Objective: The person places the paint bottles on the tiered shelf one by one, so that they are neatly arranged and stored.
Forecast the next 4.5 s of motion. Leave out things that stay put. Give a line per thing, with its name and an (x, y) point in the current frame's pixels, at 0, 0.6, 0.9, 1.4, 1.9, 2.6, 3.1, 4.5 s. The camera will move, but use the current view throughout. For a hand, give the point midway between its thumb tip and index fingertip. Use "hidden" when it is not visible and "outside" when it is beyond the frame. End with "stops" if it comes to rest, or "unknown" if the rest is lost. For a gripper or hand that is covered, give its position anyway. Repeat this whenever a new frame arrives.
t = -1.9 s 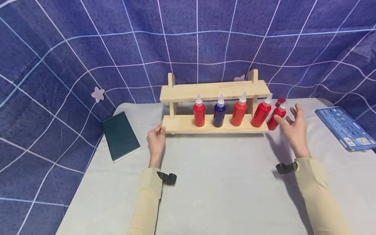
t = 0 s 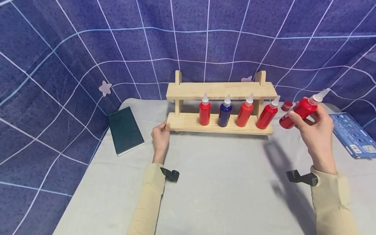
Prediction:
red paint bottle with white nozzle cap: (301, 110) (271, 109) (245, 114) (217, 119) (199, 119) (187, 114) (186, 113) (185, 111)
right hand: (291, 107) (260, 105) (236, 111) (208, 119) (190, 118) (180, 112) (179, 109) (180, 100)

